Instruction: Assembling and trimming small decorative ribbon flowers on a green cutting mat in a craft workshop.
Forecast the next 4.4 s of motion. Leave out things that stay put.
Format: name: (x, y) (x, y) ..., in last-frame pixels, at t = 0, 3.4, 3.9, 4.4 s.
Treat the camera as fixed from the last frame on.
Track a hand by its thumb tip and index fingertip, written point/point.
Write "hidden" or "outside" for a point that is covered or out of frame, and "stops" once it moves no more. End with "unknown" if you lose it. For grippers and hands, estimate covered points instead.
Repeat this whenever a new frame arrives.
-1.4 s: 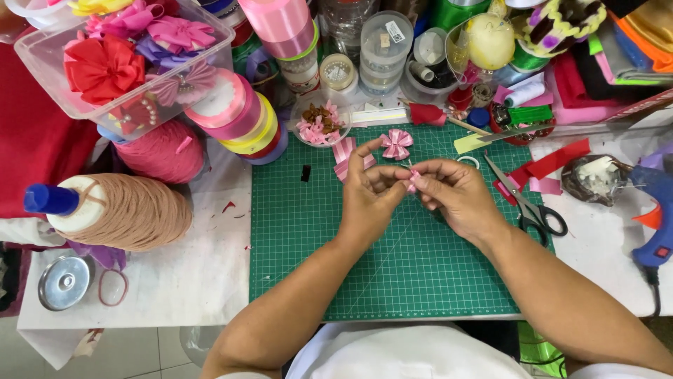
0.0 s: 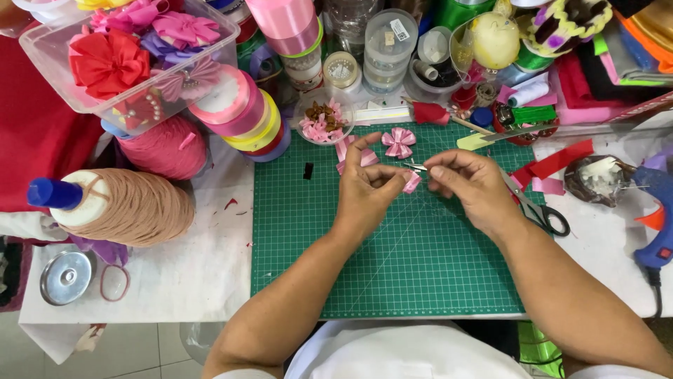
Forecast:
pink striped ribbon piece: (411, 182) hidden hidden (463, 203)
pink striped ribbon piece: (365, 159) (365, 159) (388, 172) (392, 177)
left hand: (407, 177)/(380, 136) (417, 187)/(412, 163) (379, 184)/(380, 171) (386, 187)/(387, 155)

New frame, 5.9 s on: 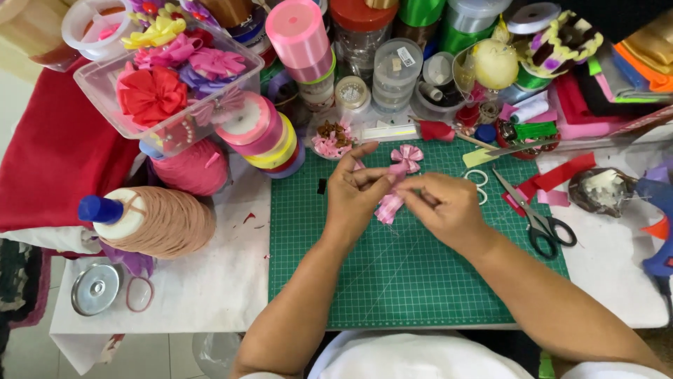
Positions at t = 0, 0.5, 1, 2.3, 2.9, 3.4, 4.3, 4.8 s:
pink striped ribbon piece: (395, 174) (409, 190) (410, 190) (407, 194) (401, 195) (405, 195) stops
left hand: (395, 179)/(378, 144) (404, 183)/(397, 151) (408, 191)/(393, 145) (408, 188)/(384, 145) (400, 186)/(370, 143) (407, 190)/(378, 145) (408, 192)/(380, 146) (409, 194)/(384, 147)
right hand: (399, 191)/(396, 186) (416, 183)/(415, 180) (415, 191)/(414, 178) (422, 188)/(415, 182) (421, 199)/(411, 185) (420, 200)/(411, 183) (425, 197)/(413, 183) (424, 199)/(414, 189)

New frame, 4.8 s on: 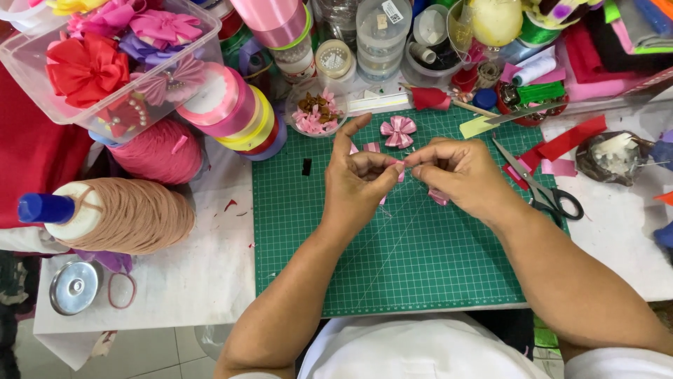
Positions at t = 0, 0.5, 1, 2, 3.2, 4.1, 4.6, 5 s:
left hand: (399, 170)/(369, 117) (396, 171)/(367, 117) (399, 168)/(371, 116) (396, 168)/(364, 117) (403, 174)/(405, 161) (400, 169)/(386, 132) (395, 169)/(375, 131) (394, 169)/(372, 130)

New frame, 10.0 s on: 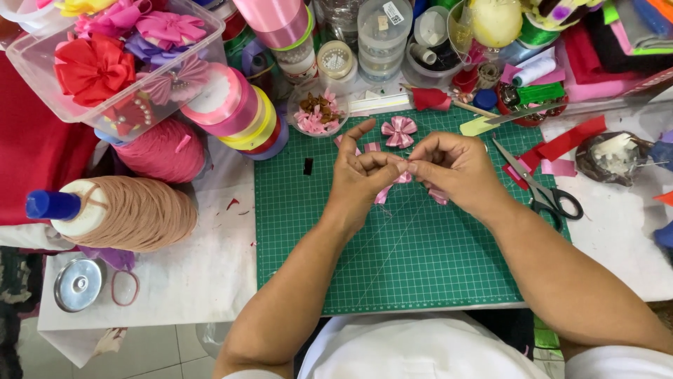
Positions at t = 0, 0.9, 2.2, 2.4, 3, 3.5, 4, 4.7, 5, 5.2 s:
pink striped ribbon piece: (404, 174) (424, 197) (431, 216) (446, 234) stops
pink striped ribbon piece: (382, 196) hidden hidden hidden (388, 179) (396, 167) (399, 164) (404, 168) stops
small white-handled scissors: (435, 156) (435, 156) (435, 171) (435, 172) (447, 152) (478, 141) stops
left hand: (405, 166)/(374, 122) (422, 197)/(407, 131) (431, 211)/(435, 154) (422, 209)/(427, 167) (384, 196)/(374, 184) (392, 187)/(388, 182) (388, 157)/(372, 130) (395, 172)/(385, 126) (398, 170)/(386, 125) (408, 173)/(383, 123)
right hand: (408, 168)/(409, 163) (443, 134)/(439, 142) unknown

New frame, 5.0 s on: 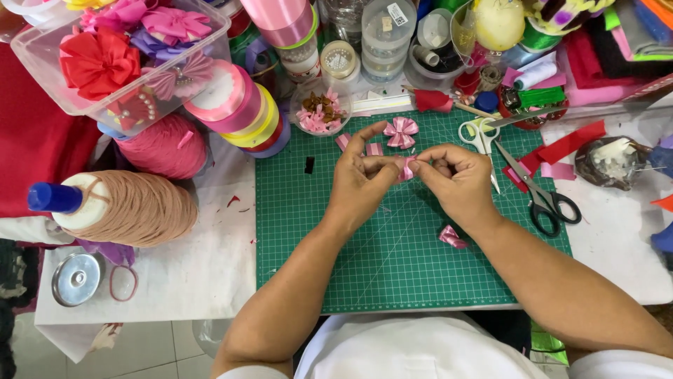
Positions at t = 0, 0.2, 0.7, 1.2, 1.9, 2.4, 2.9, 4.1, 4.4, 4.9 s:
pink striped ribbon piece: (407, 168) (409, 168) (407, 168) (408, 165) (393, 169) (402, 171) stops
left hand: (401, 168)/(391, 123) (411, 171)/(388, 122) (405, 168)/(383, 118) (414, 171)/(386, 120) (391, 158)/(360, 116) (401, 168)/(375, 118) (401, 169)/(377, 119) stops
right hand: (410, 164)/(414, 160) (411, 164)/(415, 160) (412, 165)/(412, 161) (414, 163)/(413, 161) (421, 163)/(410, 156) (418, 177)/(408, 162) stops

